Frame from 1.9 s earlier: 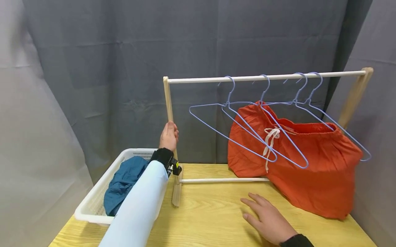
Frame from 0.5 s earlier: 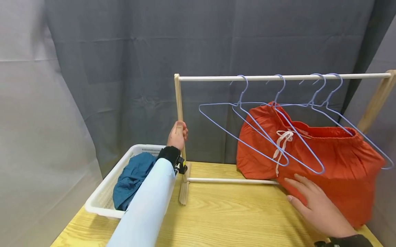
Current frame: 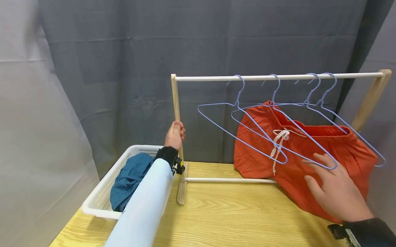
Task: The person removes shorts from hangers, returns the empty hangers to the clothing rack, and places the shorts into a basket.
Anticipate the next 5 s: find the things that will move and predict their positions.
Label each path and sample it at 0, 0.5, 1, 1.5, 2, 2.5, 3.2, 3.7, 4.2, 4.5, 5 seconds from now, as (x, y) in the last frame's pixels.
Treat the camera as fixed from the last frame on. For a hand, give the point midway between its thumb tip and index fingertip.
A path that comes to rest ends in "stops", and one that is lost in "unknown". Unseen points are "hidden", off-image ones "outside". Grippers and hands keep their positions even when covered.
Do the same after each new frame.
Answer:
orange drawstring shorts: (303, 161) (303, 161) (303, 161) (300, 160) (298, 161) (295, 164) (293, 164) (297, 155) (304, 167) (306, 173) (303, 179)
light blue wire hanger: (306, 105) (306, 105) (306, 105) (304, 104) (303, 105) (299, 105) (297, 104) (311, 96) (311, 111) (308, 118) (298, 129)
right hand: (307, 170) (326, 157) (342, 140) (340, 138) (335, 137) (324, 138) (330, 132) (346, 128) (351, 142) (350, 147) (341, 155)

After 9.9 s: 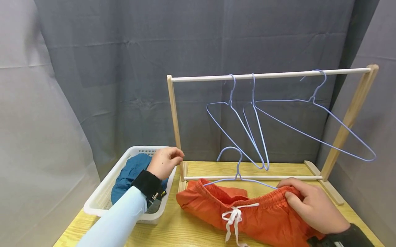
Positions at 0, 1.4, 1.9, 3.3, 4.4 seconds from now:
light blue wire hanger: (238, 180) (243, 177) (239, 177) (231, 173) (224, 165)
left hand: (189, 156) (209, 181) (213, 186) (200, 179) (199, 176)
right hand: (284, 189) (287, 187) (283, 188) (292, 202) (304, 206)

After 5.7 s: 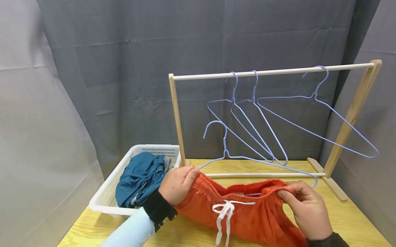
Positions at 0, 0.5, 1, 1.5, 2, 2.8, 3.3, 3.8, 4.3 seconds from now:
orange drawstring shorts: (239, 214) (239, 217) (233, 218) (233, 220) (233, 220) (228, 216) (225, 213) (225, 217) (227, 220)
light blue wire hanger: (226, 156) (226, 161) (228, 163) (231, 170) (232, 171) (246, 162) (251, 160) (259, 152) (250, 131)
left hand: (204, 173) (202, 175) (202, 178) (202, 180) (203, 180) (192, 168) (186, 166) (187, 169) (193, 173)
right hand: (284, 189) (284, 190) (300, 180) (290, 192) (293, 194) (305, 192) (311, 191) (318, 189) (299, 176)

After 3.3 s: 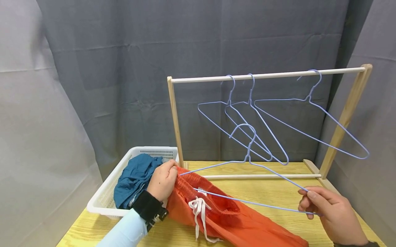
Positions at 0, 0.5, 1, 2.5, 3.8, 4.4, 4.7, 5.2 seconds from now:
orange drawstring shorts: (223, 214) (222, 218) (220, 222) stops
light blue wire hanger: (247, 161) (255, 153) (246, 133) (221, 105) stops
left hand: (184, 167) (185, 170) (191, 174) (187, 174) (128, 179) (129, 184) stops
right hand: (306, 191) (313, 189) (295, 176) (252, 140) (253, 166) (250, 175) (241, 181) (224, 187)

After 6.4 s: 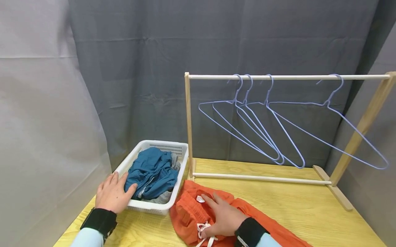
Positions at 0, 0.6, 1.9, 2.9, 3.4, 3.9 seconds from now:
orange drawstring shorts: (223, 216) (223, 215) (224, 223) (208, 222) (200, 210) (198, 176)
right hand: (206, 210) (203, 217) (208, 225) (204, 220) (206, 204) (209, 173)

